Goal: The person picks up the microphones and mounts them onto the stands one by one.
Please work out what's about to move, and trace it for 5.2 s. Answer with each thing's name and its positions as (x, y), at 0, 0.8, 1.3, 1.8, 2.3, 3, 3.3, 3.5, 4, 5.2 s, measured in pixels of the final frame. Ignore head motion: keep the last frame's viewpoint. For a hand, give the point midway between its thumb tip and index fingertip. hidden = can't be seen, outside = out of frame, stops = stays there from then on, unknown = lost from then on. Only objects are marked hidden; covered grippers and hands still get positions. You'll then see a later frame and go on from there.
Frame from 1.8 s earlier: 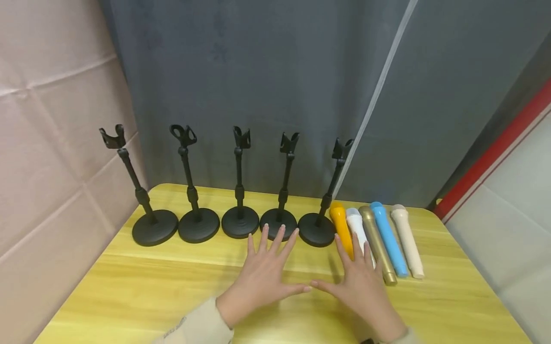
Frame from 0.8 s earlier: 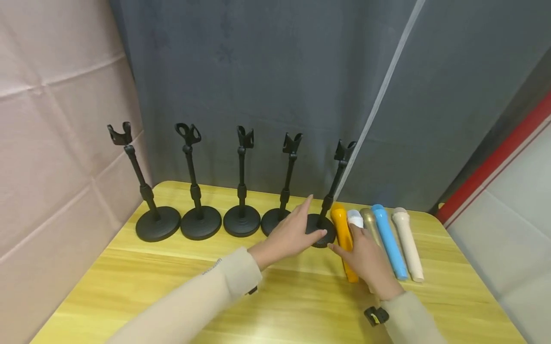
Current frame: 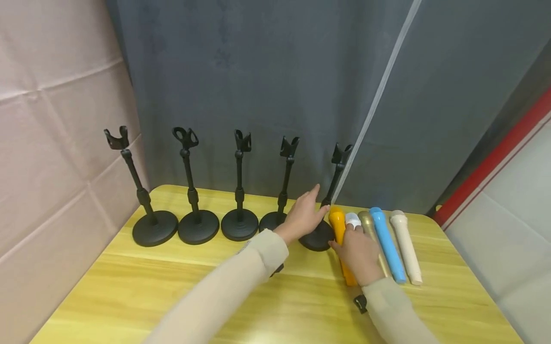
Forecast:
black microphone stand: (327, 203) (328, 199) (329, 199) (328, 201) (328, 205) (322, 218) (317, 224) (314, 228) (306, 235) (302, 235)
orange microphone: (341, 240) (340, 238) (340, 238) (341, 241) (343, 239) (340, 238) (338, 239) (337, 238) (336, 232) (331, 189)
left hand: (324, 195) (330, 199) (330, 199) (330, 201) (330, 206) (327, 221) (323, 227) (320, 231) (310, 235) (306, 240)
right hand: (341, 239) (343, 243) (343, 248) (343, 243) (344, 239) (340, 236) (335, 238) (332, 240) (328, 231) (327, 187)

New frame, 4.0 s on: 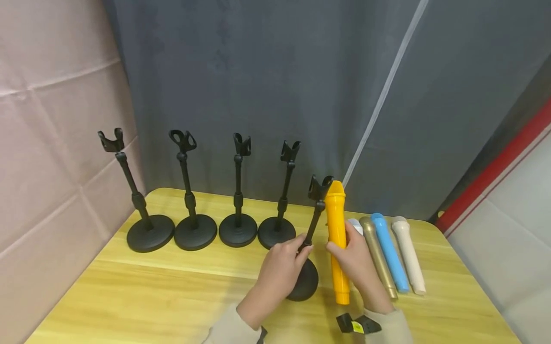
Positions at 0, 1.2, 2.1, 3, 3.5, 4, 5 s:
orange microphone: (338, 240) (334, 197) (345, 170) (316, 164) (314, 170) stops
left hand: (311, 242) (307, 247) (305, 253) (311, 249) stops
right hand: (330, 238) (329, 193) (335, 161) (304, 160) (299, 173) stops

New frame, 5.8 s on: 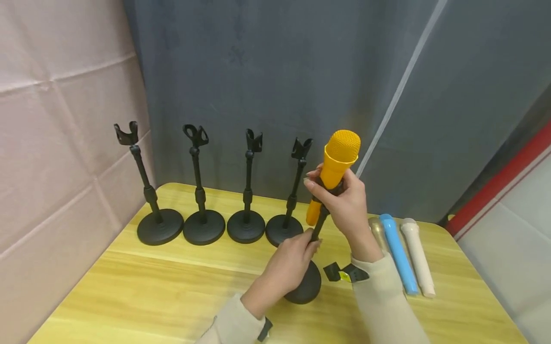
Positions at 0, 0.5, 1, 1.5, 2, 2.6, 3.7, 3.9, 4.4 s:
right hand: (313, 176) (319, 185) (320, 199) (316, 237) (307, 260) (298, 266) (295, 280) stops

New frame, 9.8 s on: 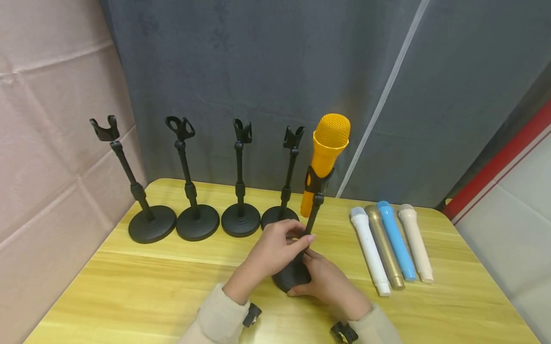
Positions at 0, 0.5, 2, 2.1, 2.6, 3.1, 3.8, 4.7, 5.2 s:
black microphone stand: (307, 235) (307, 235) (305, 243) (305, 244) (305, 246) (305, 246) (305, 248) (305, 238) (305, 247)
orange microphone: (321, 166) (321, 166) (318, 170) (317, 174) (313, 188) (313, 190) (312, 198) stops

